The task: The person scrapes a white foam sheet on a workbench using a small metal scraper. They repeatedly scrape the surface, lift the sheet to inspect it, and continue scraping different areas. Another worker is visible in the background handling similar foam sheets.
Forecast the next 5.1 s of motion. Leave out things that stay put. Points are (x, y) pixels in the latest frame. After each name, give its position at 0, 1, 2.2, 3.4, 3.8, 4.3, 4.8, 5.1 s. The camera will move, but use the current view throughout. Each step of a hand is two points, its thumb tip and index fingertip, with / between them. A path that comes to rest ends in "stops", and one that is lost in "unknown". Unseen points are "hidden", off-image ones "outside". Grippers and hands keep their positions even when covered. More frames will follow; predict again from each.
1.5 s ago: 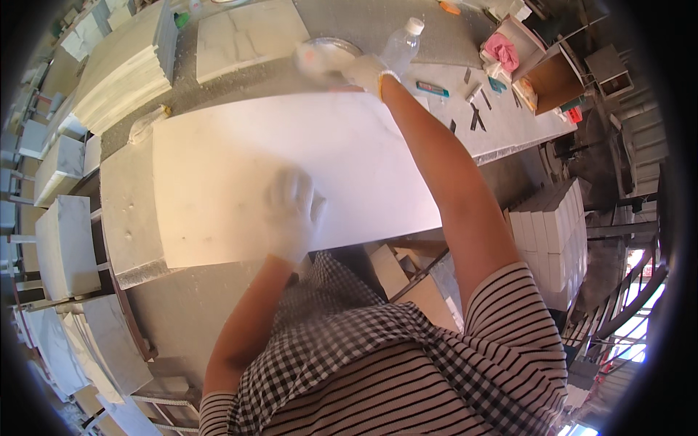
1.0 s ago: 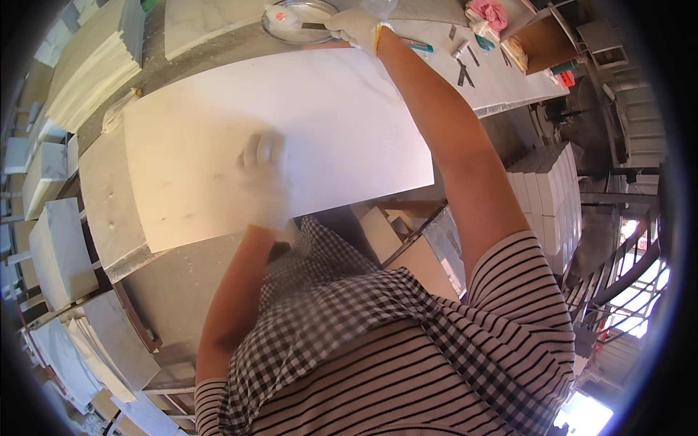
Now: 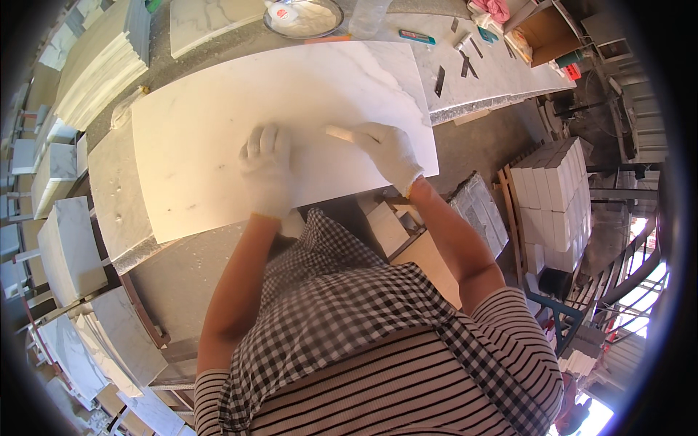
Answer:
small flat metal scraper blade: (340, 133) (324, 142) hidden hidden hidden (307, 184) (310, 25) (303, 31)
left hand: (297, 149)/(284, 128) (270, 148)/(268, 132) (273, 144)/(255, 124) (314, 209)/(306, 198) (289, 175)/(253, 146) (270, 135)/(234, 108) (270, 138)/(237, 113) (273, 141)/(239, 114)
right hand: (357, 136)/(356, 136) (328, 168)/(329, 158) (317, 242)/(320, 232) (332, 266)/(333, 254) (331, 262)/(330, 253) (333, 196)/(329, 185) (325, 30)/(325, 32) (314, 33)/(306, 17)

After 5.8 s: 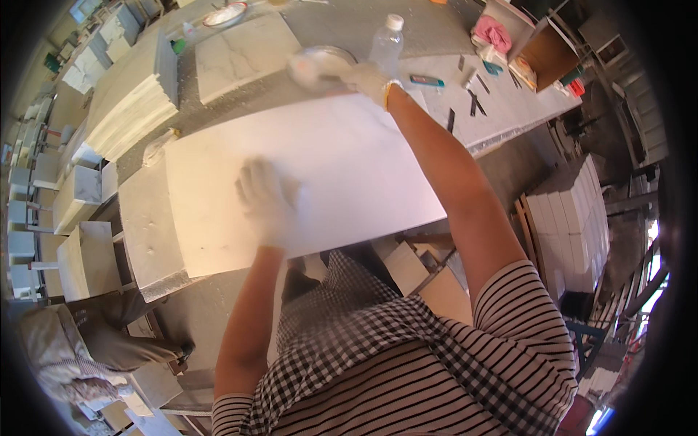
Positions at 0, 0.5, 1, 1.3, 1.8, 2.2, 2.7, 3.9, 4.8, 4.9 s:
small flat metal scraper blade: (330, 78) (415, 141) (418, 172) (415, 173) (417, 175) (401, 170) (364, 211) (338, 240) (248, 199) (230, 197)
left hand: (296, 186)/(266, 160) (292, 182)/(263, 161) (292, 182)/(263, 162) (292, 182)/(263, 161) (293, 181)/(262, 159) (291, 181)/(261, 159) (289, 182)/(262, 160) (319, 225)/(310, 210) (257, 203)/(264, 199) (231, 206)/(231, 205)
right hand: (343, 78)/(340, 80) (428, 143)/(426, 150) (433, 179)/(429, 181) (428, 181)/(426, 175) (421, 188)/(418, 183) (411, 192)/(400, 165) (370, 228)/(365, 211) (353, 231)/(350, 250) (329, 258)/(323, 257) (331, 266)/(328, 266)

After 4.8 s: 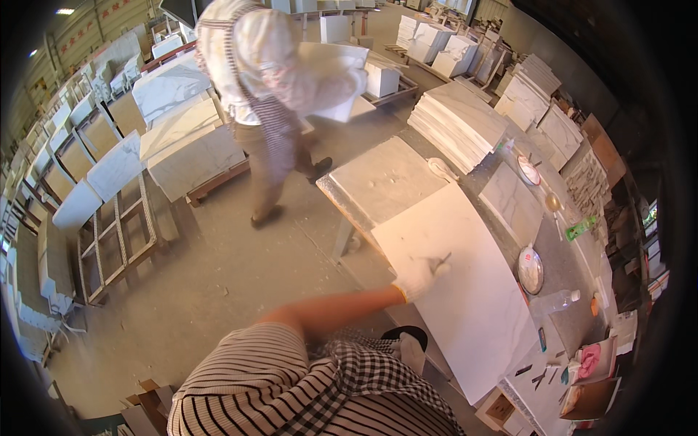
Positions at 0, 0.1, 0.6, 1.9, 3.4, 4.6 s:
small flat metal scraper blade: (443, 262) (435, 246) (435, 232) (436, 232) (435, 231) (415, 220)
left hand: (446, 270)/(443, 274) (431, 249)/(426, 247) (420, 235)/(421, 231) (421, 235)/(421, 230) (420, 237)/(421, 230) (414, 223)/(406, 220)
right hand: (409, 337)/(401, 333) (398, 342)/(391, 339) (399, 340)/(397, 338) (394, 336)/(396, 333) (391, 335)/(393, 333) (421, 331)/(425, 321)

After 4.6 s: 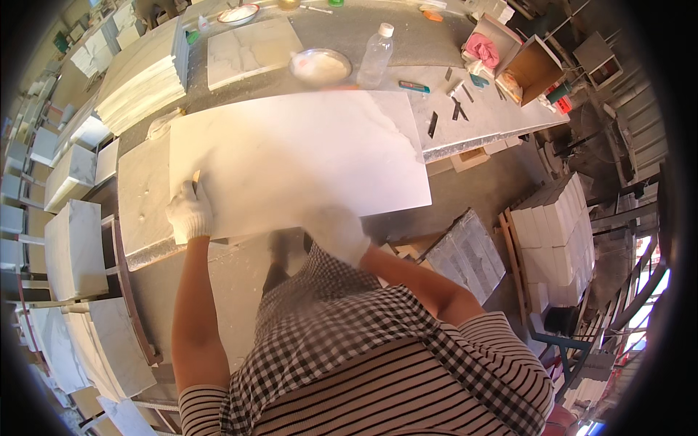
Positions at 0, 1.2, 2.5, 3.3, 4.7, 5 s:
small white glue bottle with red label: (303, 65) (320, 58) (408, 176) (405, 171) (378, 171) (364, 174)
right hand: (308, 227)/(300, 217) (319, 66)/(329, 63) (408, 175)/(409, 170) (399, 173)/(402, 167) (367, 171)/(371, 167) (355, 178)/(358, 167)

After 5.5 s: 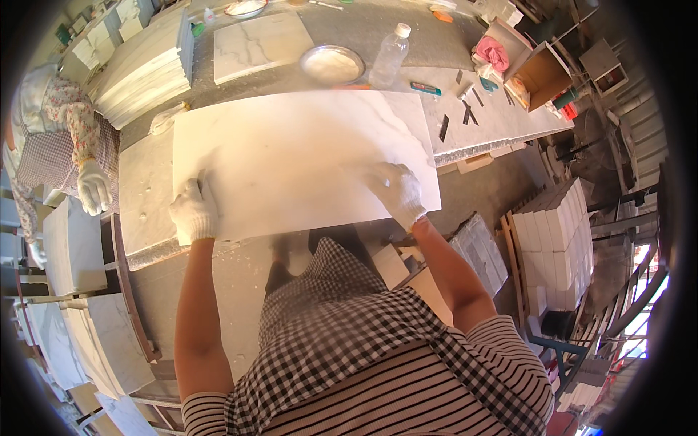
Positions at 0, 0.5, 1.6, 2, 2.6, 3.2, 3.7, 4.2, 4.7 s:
small flat metal scraper blade: (200, 185) hidden (219, 161) (219, 160) (223, 176) (305, 192) (304, 206) (314, 221) (317, 224)
small white glue bottle with red label: (374, 177) hidden (317, 62) stops
left hand: (202, 180)/(198, 187) (201, 178)/(209, 174) (211, 177)/(215, 180) (218, 178)/(214, 178) (219, 169)/(218, 166) (309, 195)/(319, 186) (323, 204)/(338, 227) (302, 193)/(316, 206) (239, 190)/(259, 188)
right hand: (367, 180)/(371, 170) (351, 89)/(349, 88) (301, 115)/(296, 106) (283, 198)/(277, 191) (302, 212)/(300, 211) (317, 218)/(311, 217) (320, 216)/(317, 224) (323, 227)/(320, 235) (330, 236)/(330, 247)

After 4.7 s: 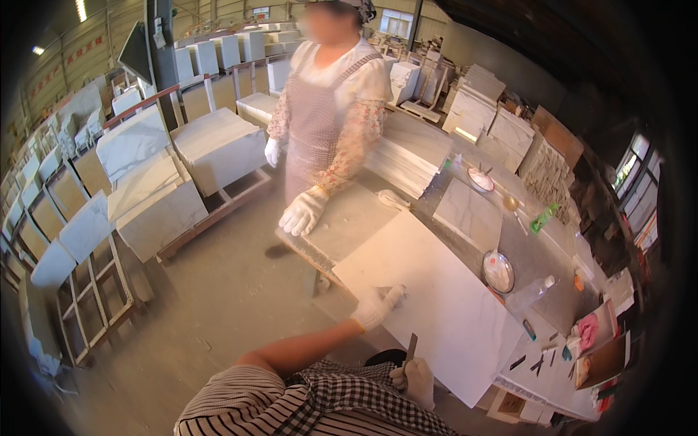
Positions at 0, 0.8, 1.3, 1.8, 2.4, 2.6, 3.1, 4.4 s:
small flat metal scraper blade: (411, 348) (400, 357) (436, 360) (467, 360) (509, 330) (509, 341) (517, 337) (500, 327)
left hand: (401, 286)/(405, 298) (402, 281)/(399, 261) (402, 271)/(397, 249) stops
right hand: (411, 361)/(400, 367) (396, 371)/(392, 370) (397, 364)/(394, 362) (458, 373)/(459, 372) (500, 339)/(495, 339) (501, 349)/(495, 350) (506, 344)/(503, 341) (495, 328)/(490, 327)

